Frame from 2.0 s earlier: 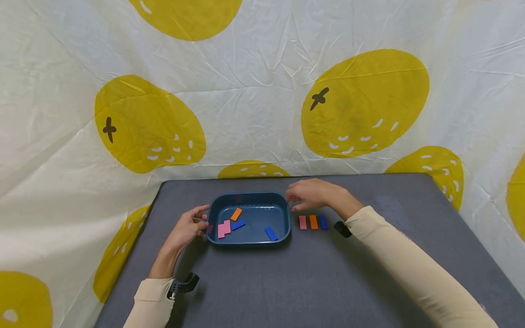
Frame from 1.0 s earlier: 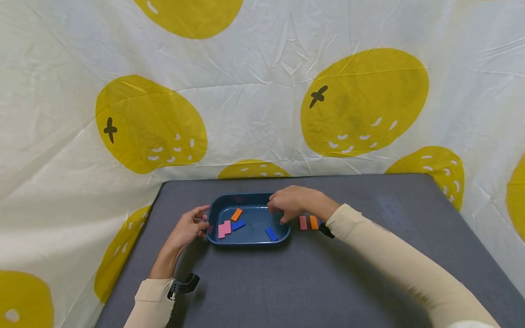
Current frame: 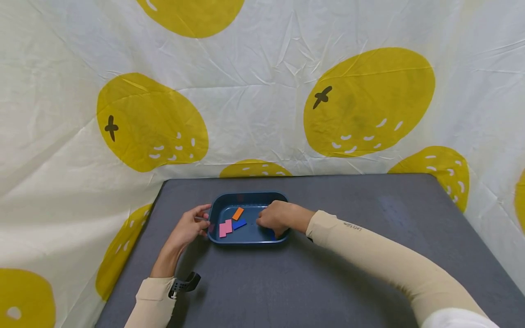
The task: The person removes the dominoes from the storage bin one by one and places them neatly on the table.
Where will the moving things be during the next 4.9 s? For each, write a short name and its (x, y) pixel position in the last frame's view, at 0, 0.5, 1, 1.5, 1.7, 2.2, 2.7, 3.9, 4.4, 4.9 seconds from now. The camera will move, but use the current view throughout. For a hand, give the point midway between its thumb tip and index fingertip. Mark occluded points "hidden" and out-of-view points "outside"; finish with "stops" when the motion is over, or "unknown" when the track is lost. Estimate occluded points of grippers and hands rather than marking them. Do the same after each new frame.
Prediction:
blue domino: hidden hidden (271, 232) (275, 225) (278, 221) (287, 213) (302, 213) (332, 219) (338, 220) (337, 221)
right hand: (274, 233) (272, 232) (272, 231) (278, 228) (281, 224) (292, 217) (306, 217) (338, 222) (343, 224) (343, 224)

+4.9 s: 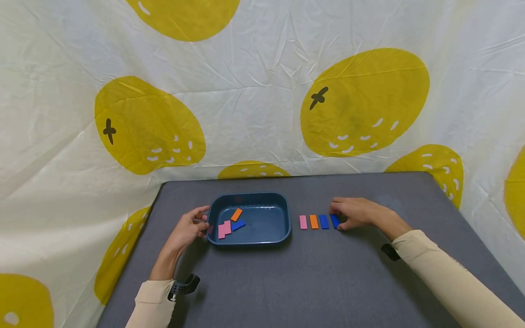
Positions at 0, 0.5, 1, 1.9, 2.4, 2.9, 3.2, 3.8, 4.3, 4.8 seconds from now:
right hand: (341, 224) (340, 224) (339, 219) (320, 212) (304, 210) (289, 210) (279, 211) (265, 219) (252, 226) (248, 232)

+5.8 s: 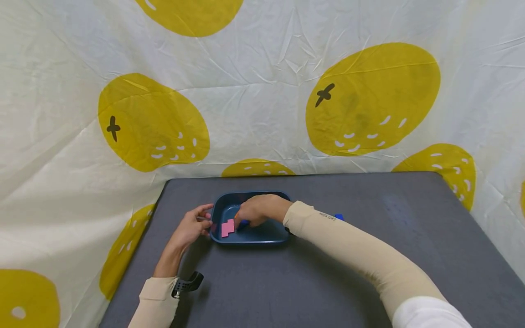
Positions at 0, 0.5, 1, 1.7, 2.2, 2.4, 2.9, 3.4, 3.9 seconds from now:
blue domino: (244, 223) (251, 225) hidden hidden (258, 221) (266, 215) (295, 206) (321, 208) (340, 214)
right hand: (248, 229) (257, 229) (259, 229) (257, 232) (263, 225) (270, 218) (300, 210) (328, 212) (345, 216)

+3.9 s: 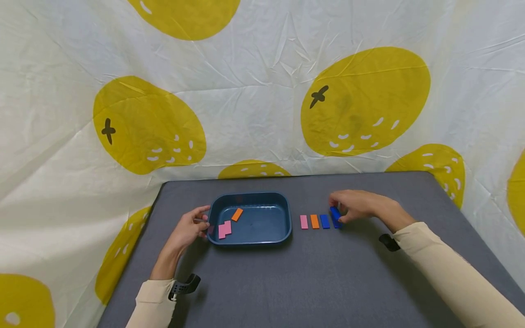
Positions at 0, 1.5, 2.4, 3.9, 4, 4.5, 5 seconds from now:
blue domino: (336, 213) (347, 220) stops
right hand: (341, 216) (352, 223) (351, 223) (338, 212) (336, 212) (318, 210) (299, 208)

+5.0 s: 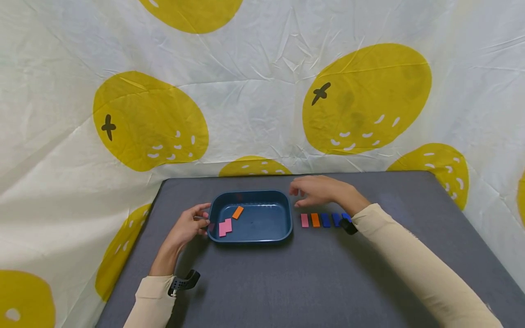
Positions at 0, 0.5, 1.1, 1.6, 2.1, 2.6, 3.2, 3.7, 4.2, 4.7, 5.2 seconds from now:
orange domino: (238, 212) (238, 212) (238, 212) (238, 212) (239, 214) (245, 216) (248, 216) (249, 214) (256, 210) (275, 206) (294, 209)
right hand: (299, 203) (278, 205) (261, 207) (247, 214) (243, 219) (247, 216) (252, 218) (253, 217) (261, 213) (279, 210) (299, 212)

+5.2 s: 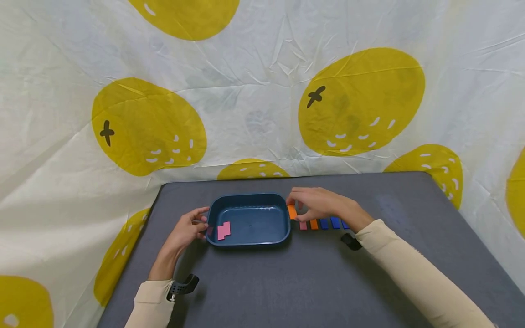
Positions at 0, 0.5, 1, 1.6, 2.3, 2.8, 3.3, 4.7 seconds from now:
orange domino: (292, 211) (312, 211) (330, 215) (347, 217) (357, 221) (354, 220) stops
right hand: (297, 214) (317, 214) (336, 216) (353, 219) (363, 223) (359, 221) (358, 220) (355, 213)

